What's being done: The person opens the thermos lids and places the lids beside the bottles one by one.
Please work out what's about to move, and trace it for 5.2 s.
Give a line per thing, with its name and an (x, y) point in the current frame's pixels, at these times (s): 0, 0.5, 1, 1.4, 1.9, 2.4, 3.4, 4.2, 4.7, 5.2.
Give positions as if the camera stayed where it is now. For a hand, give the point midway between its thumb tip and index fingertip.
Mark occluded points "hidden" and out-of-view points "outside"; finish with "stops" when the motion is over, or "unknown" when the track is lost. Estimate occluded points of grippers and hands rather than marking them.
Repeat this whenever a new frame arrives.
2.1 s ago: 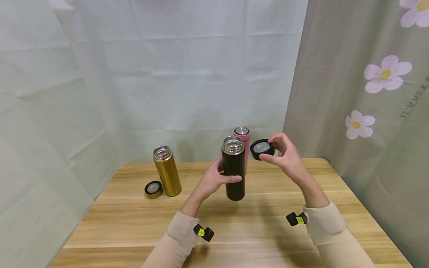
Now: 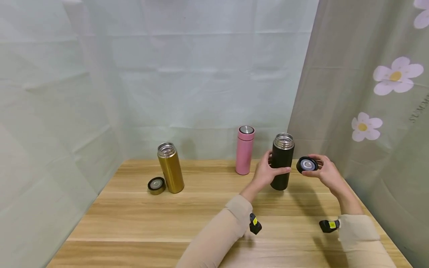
black thermos bottle: (282, 163) (290, 162) (299, 162) (301, 164) stops
black thermos lid: (307, 165) (316, 173) (315, 178) (313, 180) (312, 182) (313, 183) (317, 185) stops
left hand: (277, 159) (285, 159) (293, 161) (295, 163) (295, 165) (292, 165) (273, 155) (258, 153) (245, 151) (234, 151)
right hand: (299, 164) (308, 171) (308, 178) (307, 181) (306, 182) (306, 182) (318, 150) (311, 151) (284, 154) (262, 156)

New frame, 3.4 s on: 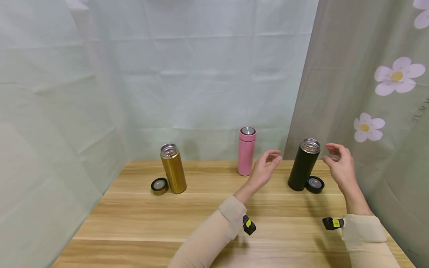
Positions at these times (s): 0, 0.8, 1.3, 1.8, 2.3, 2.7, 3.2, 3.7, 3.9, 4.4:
left hand: (274, 155) (259, 154) (246, 151) (235, 151) (231, 152) (231, 152) (233, 150) (236, 150) stops
right hand: (319, 151) (312, 152) (284, 154) (263, 156) (253, 156) (249, 155) (248, 152) (248, 151) (247, 150) (244, 147)

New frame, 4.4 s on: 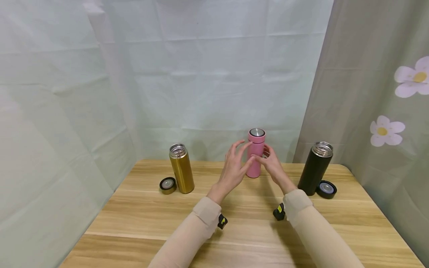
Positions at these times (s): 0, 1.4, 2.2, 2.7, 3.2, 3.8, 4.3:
pink thermos bottle: (255, 159) (254, 165) (249, 177) (249, 183) (249, 187) (252, 194) (253, 195)
pink thermos lid with steel top: (257, 136) (257, 139) (250, 148) (249, 153) (250, 158) stops
left hand: (246, 150) (242, 141) (238, 142) (239, 150) (245, 157) stops
right hand: (252, 149) (247, 155) (240, 166) (239, 172) (240, 177) (241, 182) (240, 182)

